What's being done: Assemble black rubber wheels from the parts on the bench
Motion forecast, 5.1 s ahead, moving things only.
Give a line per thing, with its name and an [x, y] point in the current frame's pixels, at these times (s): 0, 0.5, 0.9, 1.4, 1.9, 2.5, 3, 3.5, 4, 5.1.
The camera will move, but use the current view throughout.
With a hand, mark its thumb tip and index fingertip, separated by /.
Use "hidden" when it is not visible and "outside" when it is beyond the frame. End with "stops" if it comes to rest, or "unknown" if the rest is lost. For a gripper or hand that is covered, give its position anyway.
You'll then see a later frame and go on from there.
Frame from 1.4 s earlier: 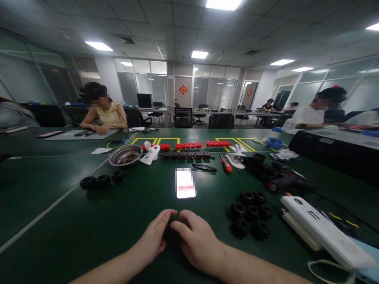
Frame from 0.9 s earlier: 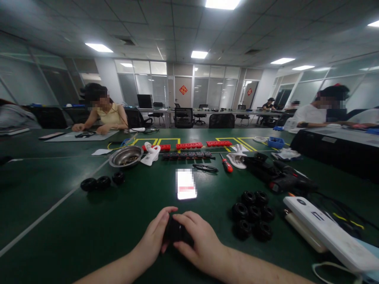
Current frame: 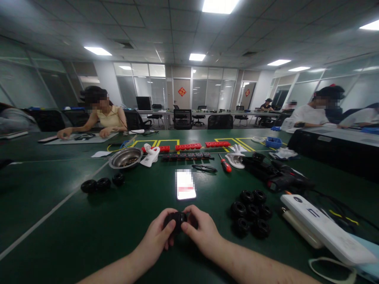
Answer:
left hand: [176, 219]/[179, 217] [180, 223]/[181, 220] [181, 233]/[182, 222] [179, 225]/[180, 216] [169, 208]/[177, 217] [177, 213]/[178, 209] [181, 223]/[179, 209] [178, 217]/[180, 211] stops
right hand: [180, 227]/[183, 216] [182, 231]/[184, 207] [180, 232]/[182, 215] [182, 233]/[183, 208] [181, 238]/[172, 212] [180, 229]/[180, 211] [183, 218]/[184, 218] [182, 233]/[181, 208] [180, 227]/[179, 214] [183, 235]/[180, 208]

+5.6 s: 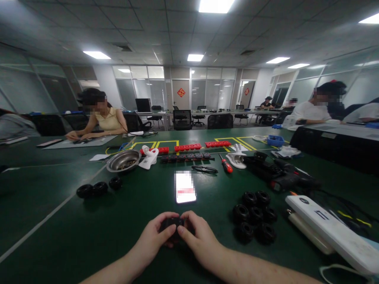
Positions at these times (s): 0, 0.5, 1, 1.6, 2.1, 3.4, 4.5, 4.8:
right hand: [178, 228]/[179, 225] [180, 238]/[177, 212] [179, 233]/[175, 221] [178, 231]/[179, 223] [180, 233]/[181, 208] [180, 236]/[177, 215] [181, 225]/[181, 210] [181, 231]/[179, 211]

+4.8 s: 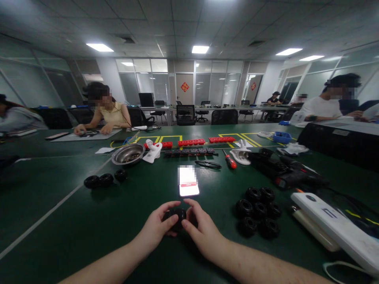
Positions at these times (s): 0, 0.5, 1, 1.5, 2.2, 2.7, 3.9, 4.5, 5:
right hand: [185, 222]/[183, 203] [184, 218]/[181, 208] [183, 222]/[182, 207] [183, 229]/[182, 204] [183, 228]/[182, 205] [183, 223]/[181, 213] [183, 226]/[181, 204] [182, 227]/[179, 208] [183, 219]/[181, 212]

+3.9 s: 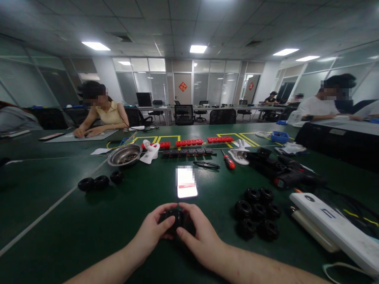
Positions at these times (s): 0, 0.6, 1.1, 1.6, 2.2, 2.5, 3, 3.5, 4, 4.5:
left hand: [177, 215]/[176, 206] [175, 213]/[175, 204] [178, 221]/[174, 202] [177, 217]/[176, 204] [176, 214]/[175, 204] [178, 219]/[176, 204] [176, 213]/[175, 203] [175, 214]/[173, 199] stops
right hand: [181, 230]/[178, 207] [180, 231]/[176, 211] [180, 222]/[179, 215] [181, 227]/[180, 206] [181, 232]/[181, 205] [181, 222]/[180, 215] [180, 230]/[178, 211] [180, 228]/[178, 213] [180, 223]/[180, 219] [180, 230]/[181, 207]

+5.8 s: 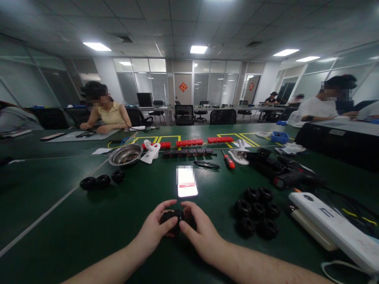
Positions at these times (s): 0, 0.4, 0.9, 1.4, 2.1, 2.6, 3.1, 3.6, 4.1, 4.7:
left hand: [177, 214]/[175, 202] [175, 212]/[175, 202] [178, 216]/[175, 203] [177, 214]/[175, 201] [177, 214]/[175, 201] [176, 212]/[174, 202] [178, 216]/[175, 202] [178, 216]/[175, 203] [178, 215]/[177, 202] [180, 222]/[178, 205]
right hand: [181, 224]/[181, 206] [181, 226]/[178, 213] [182, 219]/[180, 216] [183, 222]/[181, 204] [182, 227]/[181, 203] [181, 228]/[177, 212] [181, 222]/[179, 214] [181, 228]/[179, 206] [181, 227]/[178, 210] [183, 218]/[180, 213]

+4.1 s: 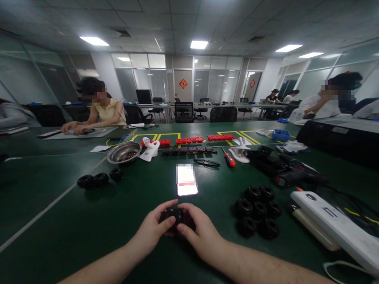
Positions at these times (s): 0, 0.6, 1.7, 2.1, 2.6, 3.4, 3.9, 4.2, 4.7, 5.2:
left hand: [177, 215]/[177, 201] [180, 222]/[178, 204] [178, 216]/[176, 203] [179, 221]/[176, 203] [178, 217]/[175, 202] [177, 217]/[175, 203] [179, 219]/[177, 202] [179, 221]/[176, 201] [176, 222]/[183, 217] [179, 223]/[176, 206]
right hand: [181, 226]/[177, 209] [183, 218]/[180, 212] [183, 225]/[180, 210] [184, 215]/[183, 205] [181, 227]/[184, 200] [183, 221]/[184, 201] [181, 226]/[182, 202] [187, 211]/[184, 202] [182, 226]/[181, 210] [185, 217]/[182, 203]

